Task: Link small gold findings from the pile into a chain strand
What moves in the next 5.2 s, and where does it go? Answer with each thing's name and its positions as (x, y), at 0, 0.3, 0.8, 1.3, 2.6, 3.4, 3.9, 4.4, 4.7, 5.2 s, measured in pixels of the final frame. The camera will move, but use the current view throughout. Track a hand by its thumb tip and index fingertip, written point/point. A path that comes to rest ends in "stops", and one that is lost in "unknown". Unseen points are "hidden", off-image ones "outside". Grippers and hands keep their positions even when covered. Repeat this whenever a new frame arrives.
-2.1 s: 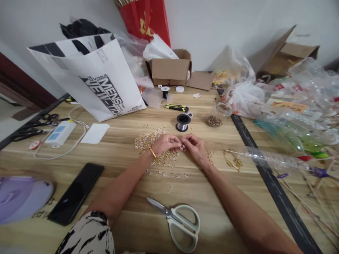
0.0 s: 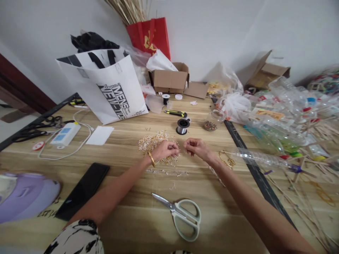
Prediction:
thin wire strand with gold findings: (185, 147) (188, 157) (189, 162) (191, 166) (177, 163) (175, 158) stops
left hand: (180, 152)/(179, 153) (176, 156)/(175, 157) (174, 155)/(173, 157) (173, 155)/(173, 158) (179, 164)/(177, 164) (175, 157)/(174, 159) stops
right hand: (183, 147)/(185, 148) (186, 157)/(189, 160) (190, 163)/(191, 166) (192, 167)/(192, 167) (179, 163)/(178, 164) (177, 159)/(175, 160) stops

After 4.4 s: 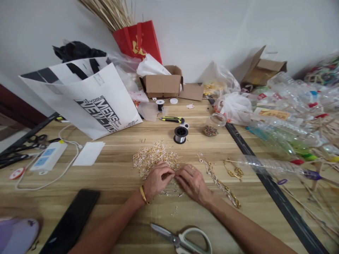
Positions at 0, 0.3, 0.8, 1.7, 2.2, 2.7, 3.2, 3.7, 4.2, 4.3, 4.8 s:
thin wire strand with gold findings: (175, 175) (175, 175) (175, 174) (180, 170) (179, 170) (179, 169) (179, 169) (183, 168) (186, 164) stops
left hand: (175, 174)/(175, 177) (175, 174)/(175, 177) (173, 173)/(173, 177) (168, 162)/(172, 160) (165, 156)/(166, 159) (168, 161)/(167, 163) (166, 161)/(167, 163) (166, 161)/(166, 162) (166, 160)/(166, 162) (165, 159)/(166, 161) (168, 163)/(168, 162)
right hand: (178, 177)/(175, 178) (178, 176)/(175, 177) (179, 176)/(176, 178) (183, 172)/(181, 173) (182, 171)/(181, 174) (183, 172)/(181, 174) (183, 172)/(180, 174) (185, 169)/(183, 170) (187, 165)/(186, 166) stops

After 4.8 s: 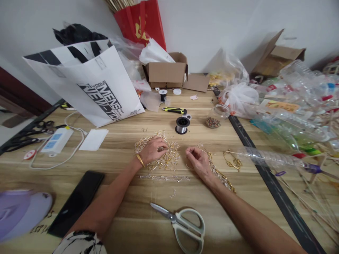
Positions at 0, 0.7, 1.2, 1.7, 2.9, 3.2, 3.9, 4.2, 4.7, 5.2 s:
left hand: (169, 151)/(168, 150) (169, 152)/(169, 155) (167, 150)/(169, 150) (169, 149)/(170, 145) (167, 156)/(166, 157) (167, 153)/(167, 154) (167, 149)/(167, 151) stops

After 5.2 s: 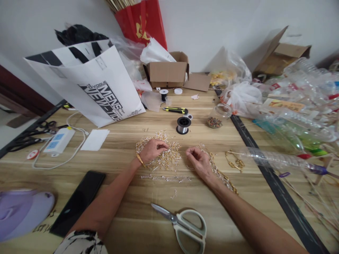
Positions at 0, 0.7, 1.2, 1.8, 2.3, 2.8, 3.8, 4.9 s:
left hand: (168, 149)/(169, 149) (169, 154)/(168, 155) (168, 165)/(168, 167) (169, 158)/(169, 161) (168, 154)/(168, 155) (169, 152)/(167, 153) (169, 148)/(167, 147) (159, 158)/(159, 160)

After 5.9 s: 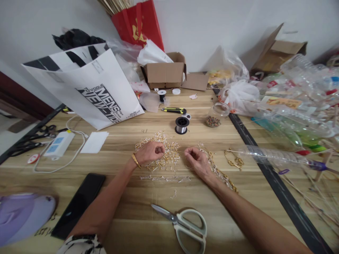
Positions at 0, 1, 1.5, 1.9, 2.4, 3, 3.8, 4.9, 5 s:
thin wire strand with gold findings: (184, 152) (181, 157) stops
small gold finding: (164, 152) (176, 154) (178, 156) (178, 155) (178, 155) (178, 157) hidden hidden hidden
left hand: (162, 156)/(164, 155) (175, 157)/(177, 156) (177, 159)/(177, 157) (177, 159)/(178, 158) (177, 160)/(178, 158) (178, 161)/(179, 159) (177, 159)/(177, 161) (177, 155)/(177, 158) (176, 154)/(176, 156)

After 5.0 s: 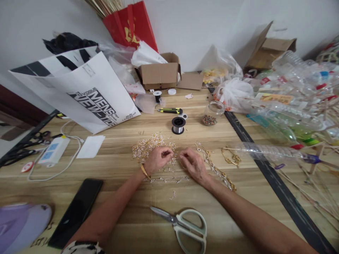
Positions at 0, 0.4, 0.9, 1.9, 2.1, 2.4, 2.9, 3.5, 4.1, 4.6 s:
small gold finding: hidden hidden hidden hidden (165, 156) (165, 154) (164, 150) (172, 152) (175, 157) (175, 156)
left hand: (173, 154)/(173, 157) (175, 158)/(174, 160) (169, 153)/(173, 154) (164, 157)/(165, 157) (163, 157)/(164, 159) (162, 157)/(164, 158) (164, 153)/(163, 152) (175, 155)/(171, 152) (177, 157)/(174, 154) (176, 159)/(175, 157)

